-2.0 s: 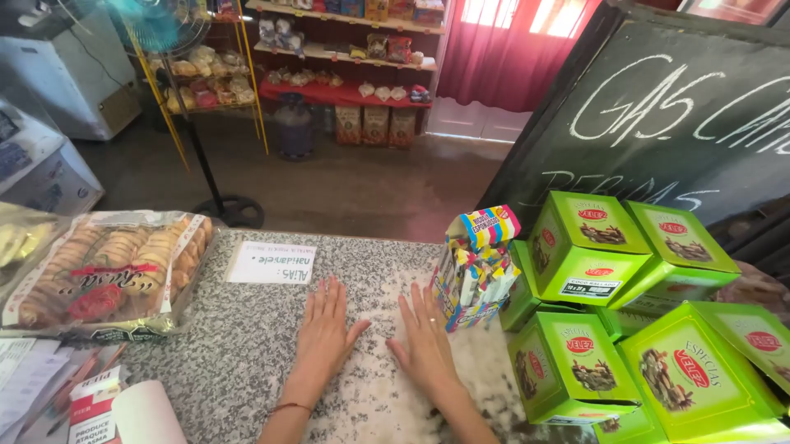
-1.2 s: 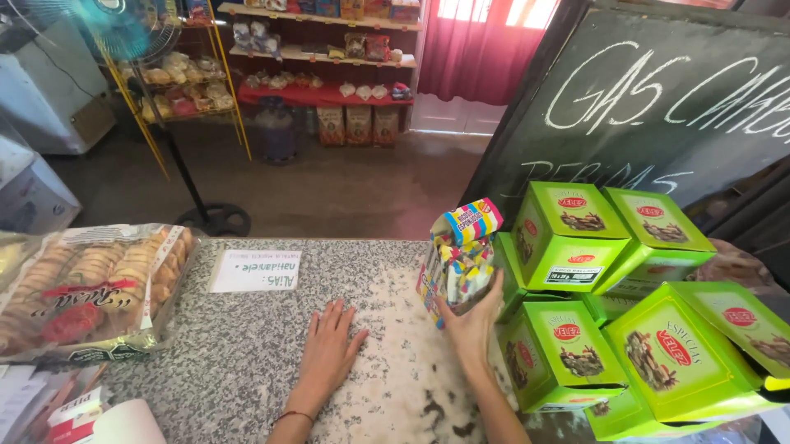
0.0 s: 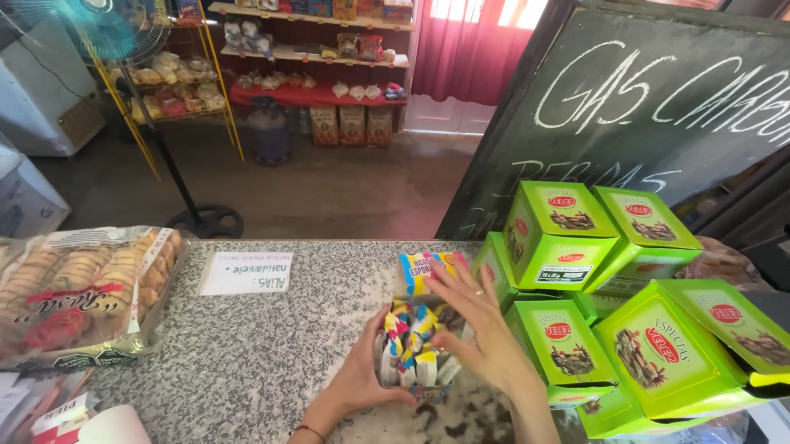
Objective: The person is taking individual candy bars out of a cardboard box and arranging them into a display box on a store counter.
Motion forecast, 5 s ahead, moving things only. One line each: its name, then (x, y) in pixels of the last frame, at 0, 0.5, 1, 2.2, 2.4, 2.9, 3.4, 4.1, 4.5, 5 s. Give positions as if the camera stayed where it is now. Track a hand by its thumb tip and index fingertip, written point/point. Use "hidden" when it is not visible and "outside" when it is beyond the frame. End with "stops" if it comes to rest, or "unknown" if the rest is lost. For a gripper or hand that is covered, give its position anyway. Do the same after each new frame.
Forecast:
striped Gongys candy box: (417, 343) (421, 339) (425, 304) (427, 292) stops
white Gongys candy bar: hidden hidden hidden hidden (401, 298) (412, 277) (386, 285) (321, 308) (317, 308) (326, 312)
left hand: (418, 400)/(388, 305) (424, 384)/(387, 303) (426, 349)/(387, 286) (415, 333)/(395, 276) (406, 322)/(398, 288) (422, 320)/(411, 295) (398, 299)/(391, 278) (328, 324)/(317, 318) (316, 311)/(326, 308) (325, 311)/(336, 305)
right hand: (428, 337)/(424, 276) (455, 294)/(428, 280) (457, 253)/(436, 250) (405, 308)/(418, 300) (408, 297)/(409, 296) (418, 291)/(416, 283) (424, 288)/(405, 269) (417, 291)/(410, 272) (413, 293)/(407, 275) (397, 306)/(398, 272)

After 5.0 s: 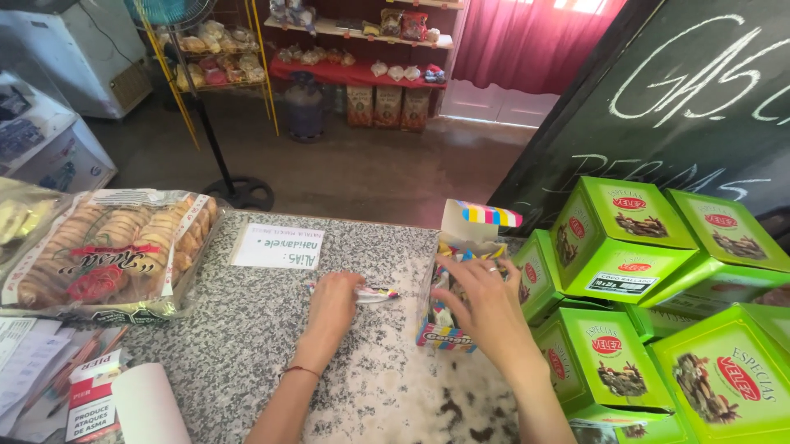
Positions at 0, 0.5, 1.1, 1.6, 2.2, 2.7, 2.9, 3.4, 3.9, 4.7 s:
white Gongys candy bar: hidden hidden (468, 292) (436, 279) (363, 308) (357, 308) stops
white Gongys candy bar: hidden hidden hidden hidden hidden hidden hidden (467, 283) (459, 285) (415, 287)
left hand: (353, 292)/(364, 287) (373, 286)/(384, 268) (425, 304)/(424, 273) (413, 300)/(414, 275) (346, 321)/(357, 315) (341, 307)/(350, 308) (344, 307)/(353, 304) (382, 293)/(384, 278) (429, 315)/(432, 274) (393, 305)/(407, 280)
right hand: (432, 296)/(436, 261) (446, 310)/(440, 297) (498, 271)/(500, 268) (489, 277)/(480, 281) (447, 288)/(435, 265) (444, 297)/(433, 273) (443, 299)/(435, 287) (481, 279)/(471, 277) (514, 280)/(520, 283) (453, 296)/(456, 275)

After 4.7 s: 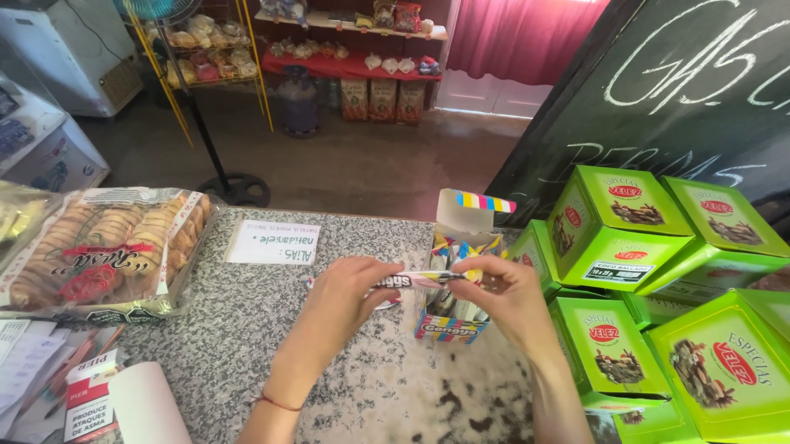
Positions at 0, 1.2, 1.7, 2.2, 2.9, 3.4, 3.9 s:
white Gongys candy bar: (410, 280) (355, 316) stops
white Gongys candy bar: hidden hidden (477, 286) (511, 284) (444, 288) (425, 279) (418, 267)
left hand: (389, 298)/(403, 273) (334, 321)/(346, 305) (364, 320)/(363, 301) (402, 300)/(398, 265) (426, 315)/(436, 293) (392, 292)/(397, 274) (413, 288)/(398, 307)
right hand: (449, 288)/(452, 267) (456, 306)/(461, 292) (465, 299)/(476, 300) (540, 265)/(544, 258) (496, 279)/(500, 279) (459, 296)/(455, 269) (444, 277)/(473, 230)

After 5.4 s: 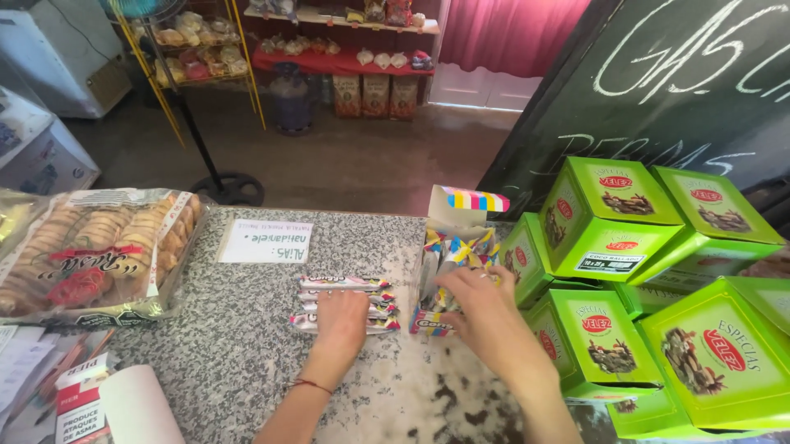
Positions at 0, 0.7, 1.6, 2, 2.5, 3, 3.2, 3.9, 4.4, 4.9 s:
white Gongys candy bar: (344, 282) (344, 282) (344, 282) (344, 282) (344, 282) (344, 282) (344, 282) (340, 273) (339, 261) (338, 261)
white Gongys candy bar: (346, 296) (346, 296) (346, 296) (346, 296) (346, 296) (346, 296) (346, 296) (342, 286) (340, 272) (338, 272)
white Gongys candy bar: (349, 310) (349, 310) (349, 310) (349, 310) (349, 310) (349, 310) (349, 310) (345, 295) (342, 282) (340, 282)
white Gongys candy bar: (344, 323) (340, 314) (340, 314) (340, 314) (340, 314) (340, 314) (340, 314) (336, 307) (330, 293) (329, 293)
white Gongys candy bar: (462, 274) (455, 271) (408, 254) (374, 258) (373, 278) (339, 321) (337, 318) (337, 321) (329, 307) (329, 307)
white Gongys candy bar: hidden hidden hidden hidden hidden hidden hidden hidden (454, 288) (469, 243)
left hand: (352, 319)/(358, 316) (382, 289)/(384, 292) (419, 286)/(399, 254) (409, 271)/(349, 230) (395, 295)/(393, 274) (340, 323)/(349, 326) (335, 319)/(343, 322) (328, 321)/(355, 273) (332, 315)/(356, 267) (412, 264)/(412, 249)
right hand: (441, 320)/(429, 285) (471, 266)/(486, 227) (444, 276)/(464, 222) (402, 303)/(410, 291) (411, 297)/(407, 278) (468, 272)/(466, 260) (461, 287)/(464, 267) (448, 314)/(444, 288) (449, 295)/(442, 289) (499, 241)/(504, 223)

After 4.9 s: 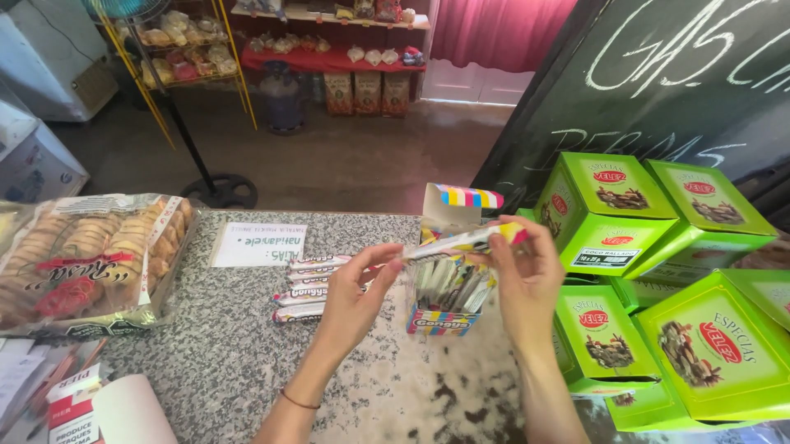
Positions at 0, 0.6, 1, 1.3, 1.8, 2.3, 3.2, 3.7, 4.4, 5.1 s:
white Gongys candy bar: (462, 242) (427, 246) (415, 255) (378, 266) (331, 331) (331, 325) stops
white Gongys candy bar: hidden hidden hidden hidden hidden hidden (473, 282) (487, 273) (437, 254) (386, 250)
left hand: (406, 264)/(406, 249) (385, 268)/(376, 243) (388, 277)/(384, 253) (352, 306)/(359, 287) (303, 319)/(312, 322) (311, 316)/(324, 312) (371, 310)/(356, 304) (408, 293)/(395, 245) (395, 280)/(401, 264) (399, 287)/(387, 291)
right hand: (492, 239)/(497, 220) (471, 239)/(479, 224) (453, 248)/(466, 236) (451, 251)/(466, 224) (465, 267)/(467, 256) (469, 284)/(476, 270) (476, 283)/(482, 249) (544, 242)/(557, 232) (477, 248)/(488, 209) (389, 301)/(393, 259)

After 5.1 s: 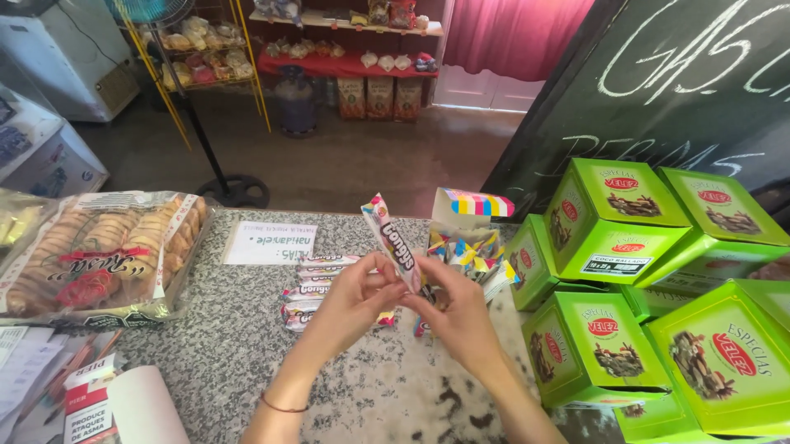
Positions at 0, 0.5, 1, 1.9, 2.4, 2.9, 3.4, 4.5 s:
white Gongys candy bar: (396, 250) (322, 350) (326, 334) (335, 333) stops
white Gongys candy bar: (492, 284) (492, 284) (492, 284) (486, 294) (530, 276) (480, 305) (444, 283) (368, 253)
left hand: (408, 288)/(396, 292) (300, 237)/(292, 217) (318, 241)/(314, 225) (336, 251)/(339, 237) (398, 283)/(397, 259) (446, 331)/(452, 304) (397, 284)/(401, 276) (405, 270)/(330, 228)
right hand: (397, 302)/(402, 260) (362, 359)/(365, 346) (356, 332)/(364, 329) (493, 277)/(505, 259) (565, 259)/(563, 276) (537, 278)/(550, 314) (459, 290)/(453, 274) (388, 304)/(396, 299)

